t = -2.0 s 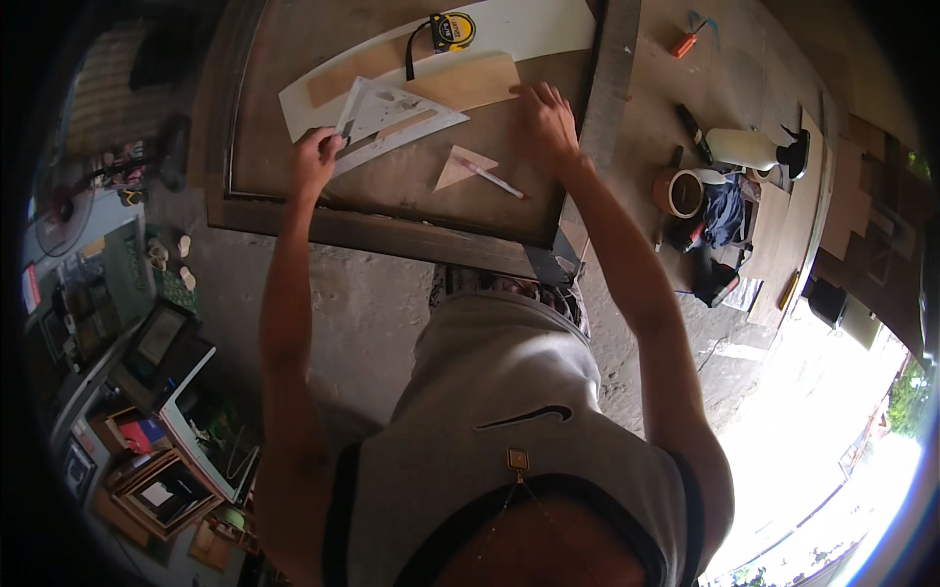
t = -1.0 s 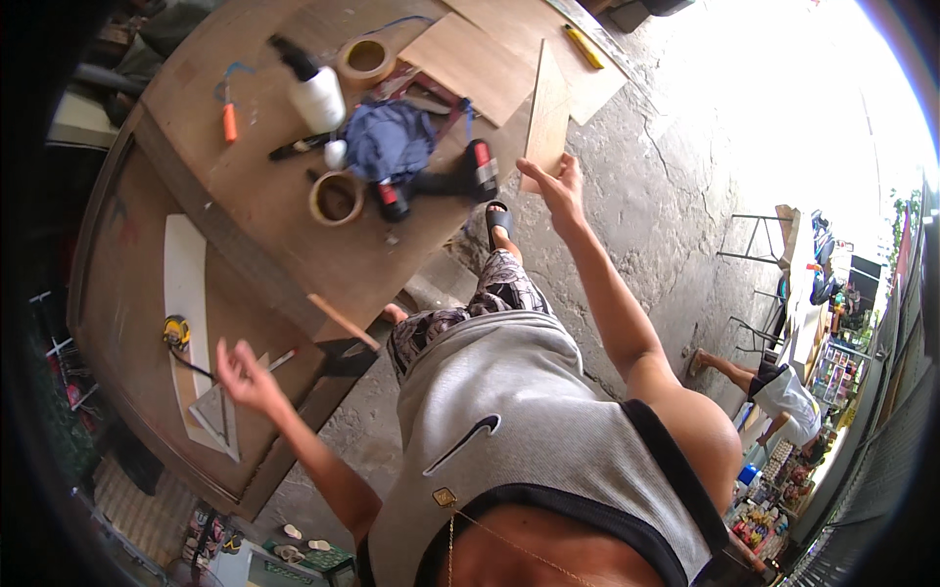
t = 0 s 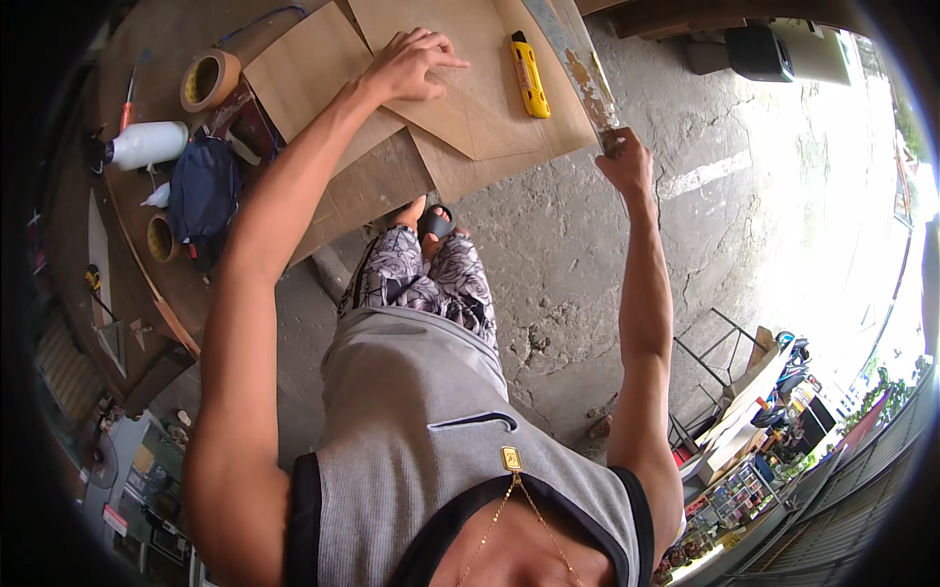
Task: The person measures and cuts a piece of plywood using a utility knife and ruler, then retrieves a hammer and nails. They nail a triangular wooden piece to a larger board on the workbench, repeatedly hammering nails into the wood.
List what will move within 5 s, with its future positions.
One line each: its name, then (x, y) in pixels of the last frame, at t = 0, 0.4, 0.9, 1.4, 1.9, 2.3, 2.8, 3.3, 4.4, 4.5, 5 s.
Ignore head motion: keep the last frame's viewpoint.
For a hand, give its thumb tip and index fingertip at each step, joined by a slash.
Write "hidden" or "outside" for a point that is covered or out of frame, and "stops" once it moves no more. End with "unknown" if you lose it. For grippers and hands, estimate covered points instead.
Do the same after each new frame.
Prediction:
angled plywood strip: (438, 106) (434, 115) (438, 103) (448, 113) (446, 125) (446, 125) (454, 129) stops
long rusty metal ruler: (566, 51) (475, 75) (457, 94) (469, 109) (481, 120) (479, 123) (467, 124) (465, 123) (470, 123) stops
left hand: (435, 87)/(460, 66) (426, 125)/(435, 69) (428, 122)/(420, 53) (430, 133)/(433, 82) (427, 141)/(429, 96) (430, 135)/(428, 90) (444, 57)/(396, 30) (437, 55)/(392, 30) (446, 54)/(398, 27) (442, 54)/(392, 30) (447, 54)/(399, 28)
right hand: (602, 157)/(615, 131) (495, 208)/(518, 160) (463, 205)/(488, 162) (470, 214)/(498, 169) (480, 220)/(505, 178) (475, 221)/(500, 175) (476, 221)/(498, 177) (476, 225)/(494, 181) stops

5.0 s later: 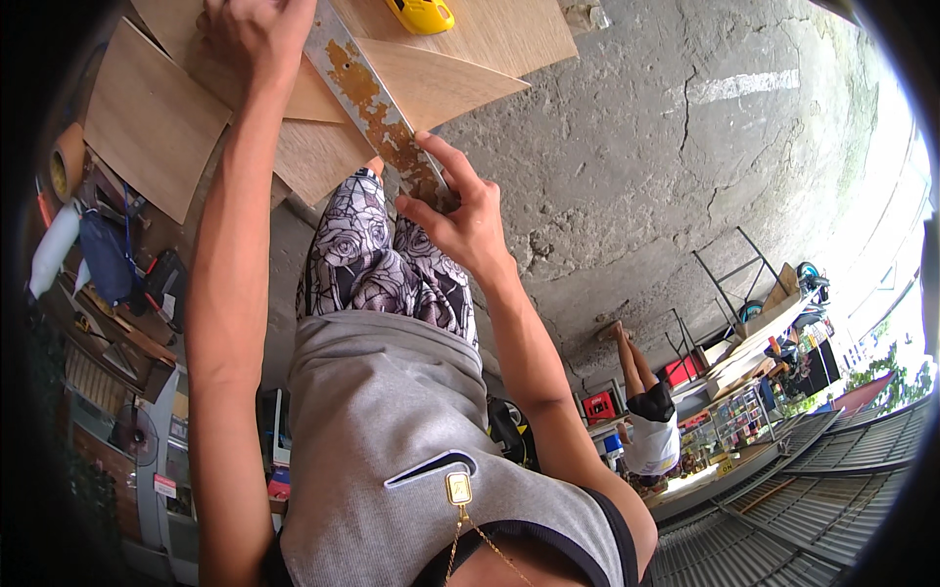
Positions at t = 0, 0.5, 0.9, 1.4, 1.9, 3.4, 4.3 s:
long rusty metal ruler: (348, 68) (351, 76) (354, 83) (381, 94) (388, 87) (390, 93) hidden
yellow utility knife: (420, 12) (420, 12) (420, 12) (435, 51) (448, 86) (456, 164) (393, 77)
left hand: outside (341, 48)/outside (368, 126)/(323, 37) (374, 129)/(327, 38) (385, 126)/(338, 31) (387, 125)/(336, 31) unknown
right hand: (401, 210)/(422, 141) (403, 205)/(423, 135) (410, 195)/(428, 133) outside (443, 83)/(448, 93) (489, 210)/(471, 137) (420, 110)/(406, 57)

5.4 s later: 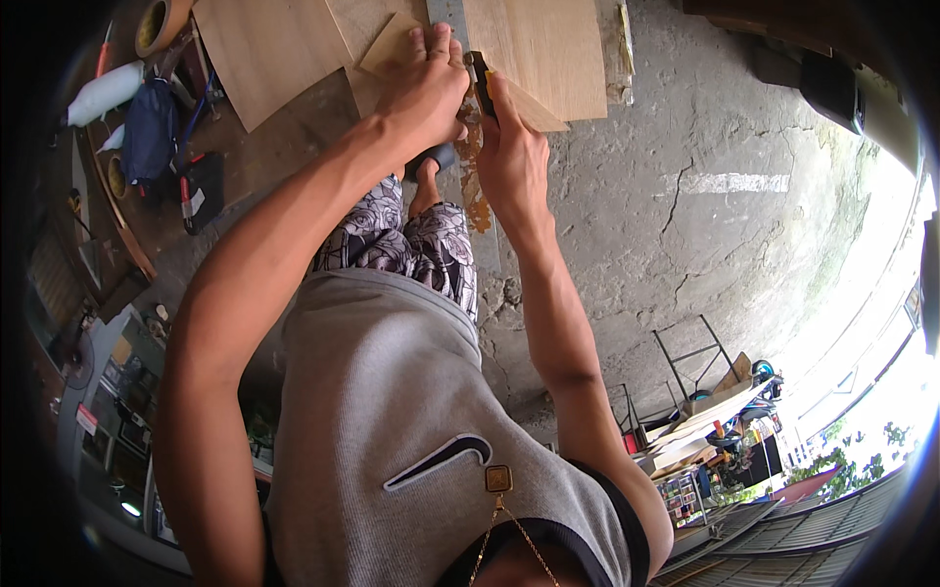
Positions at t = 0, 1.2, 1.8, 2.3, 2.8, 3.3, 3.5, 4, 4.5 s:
angled plywood strip: (388, 48) (448, 77) (439, 91) stops
long rusty metal ruler: (467, 110) (557, 60) (545, 77) stops
yellow utility knife: (483, 88) (596, 135) (517, 95) (479, 81) (480, 110) (489, 103) (484, 90) (478, 92) (481, 158)
left hand: (451, 124)/(448, 40) (443, 11)/outside (438, 16)/outside stops
right hand: (489, 120)/(496, 78) (587, 147)/(612, 123) (493, 91)/(510, 89) (469, 91)/(486, 98) (466, 120)/(486, 128) (472, 108)/(490, 119) (471, 95)/(488, 108) (465, 97)/(482, 110) (467, 175)/(486, 175)

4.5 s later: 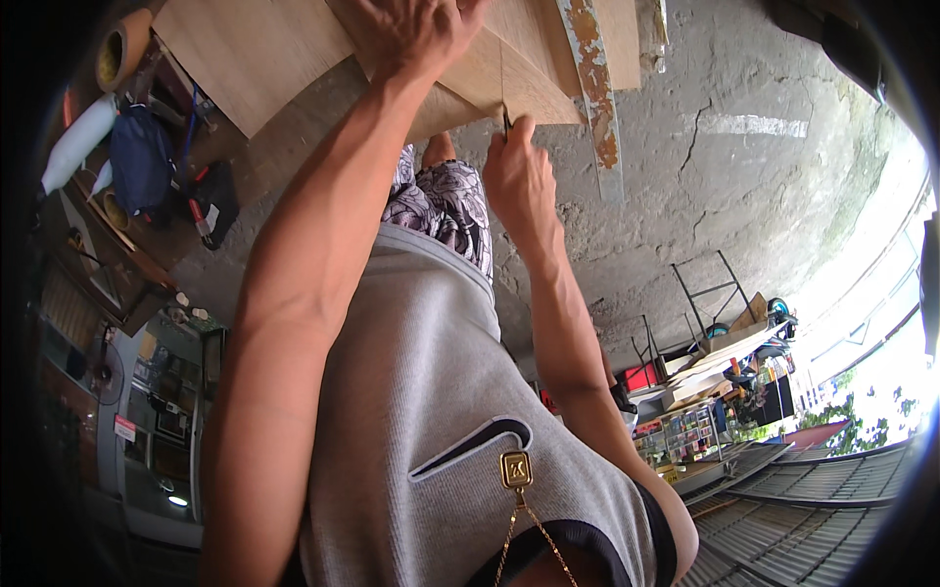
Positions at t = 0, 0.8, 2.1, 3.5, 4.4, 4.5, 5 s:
yellow utility knife: (508, 126) (503, 58) (470, 257) (496, 42) (498, 63) (499, 63) (498, 143)
right hand: (495, 145)/(514, 143) (493, 66)/(509, 74) (478, 221)/(496, 200) (489, 52)/(503, 59) (483, 80)/(505, 83) (484, 80)/(506, 84) (487, 178)/(499, 176)

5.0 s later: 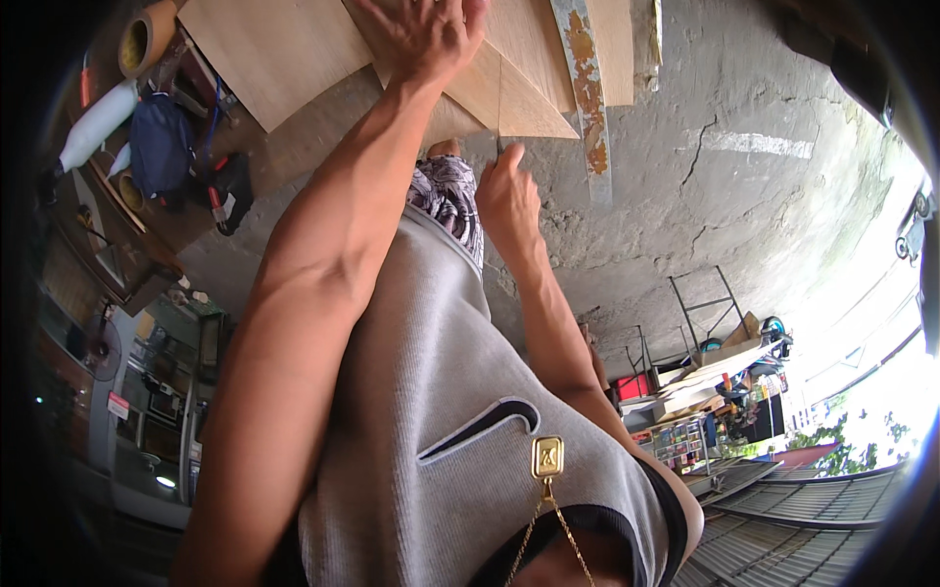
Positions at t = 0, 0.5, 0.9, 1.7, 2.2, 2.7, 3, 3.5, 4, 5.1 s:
angled plywood strip: (473, 85) (472, 74) (466, 55) (457, 70) (457, 70) (457, 70) (457, 70) (454, 101) (433, 104) (395, 11)
triangular plywood piece: hidden hidden hidden hidden hidden hidden hidden hidden (511, 136) (351, 276)
yellow utility knife: (501, 151) (534, 165) (541, 67) (490, 43) (498, 60) (511, 119) (539, 195) (511, 1) (555, 21) (555, 21)
left hand: outside (491, 8)/outside outside outside outside outside outside (499, 33)/(470, 32) (504, 29)/(468, 29) (317, 277)/(313, 255)
right hand: (489, 184)/(500, 183) (529, 120)/(551, 130) (525, 65)/(542, 68) (486, 53)/(506, 55) (501, 79)/(515, 79) (508, 137)/(526, 138) (533, 198)/(549, 193) (519, 13)/outside (487, 116)/(485, 112) (337, 240)/(330, 212)

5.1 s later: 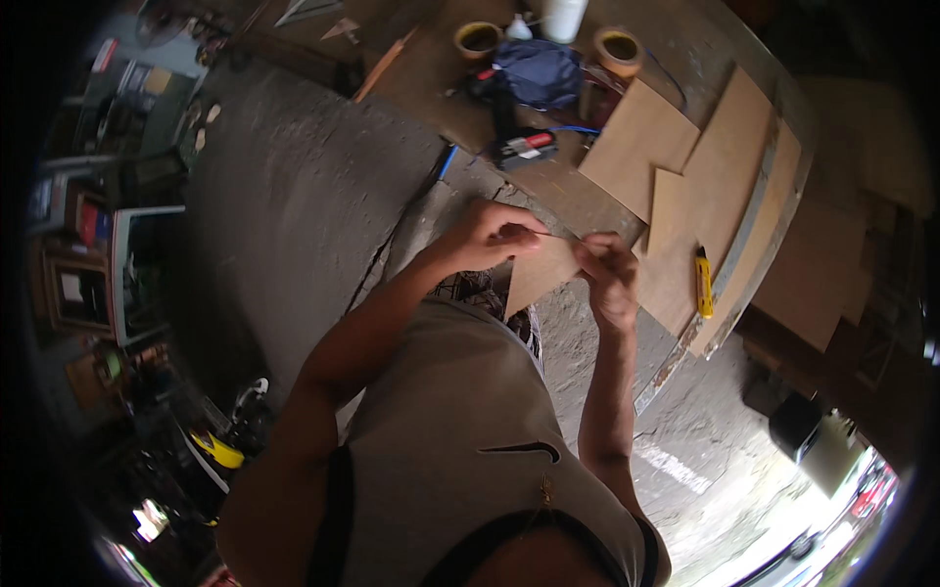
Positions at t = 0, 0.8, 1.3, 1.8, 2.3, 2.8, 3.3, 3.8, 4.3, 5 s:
triangular plywood piece: (538, 270) (355, 92) (350, 87) (351, 87) (357, 90) (361, 91) (361, 90) (359, 92) (349, 78) (349, 78)
left hand: (534, 243)/(540, 233) (353, 114)/(353, 117) (341, 103)/(343, 86) (341, 104)/(345, 86) (339, 107)/(344, 88) (345, 98)/(356, 76) (342, 97)/(370, 87) (341, 101)/(371, 86) (353, 73)/(369, 50) (490, 310)/(508, 305)
right hand: (583, 246)/(585, 233) (392, 90)/(387, 75) (391, 83)/(386, 74) (386, 80)/(386, 68) (391, 82)/(406, 75) (398, 85)/(410, 76) (402, 76)/(414, 66) (544, 117)/(558, 121) (439, 225)/(450, 230) (417, 405)/(417, 403)

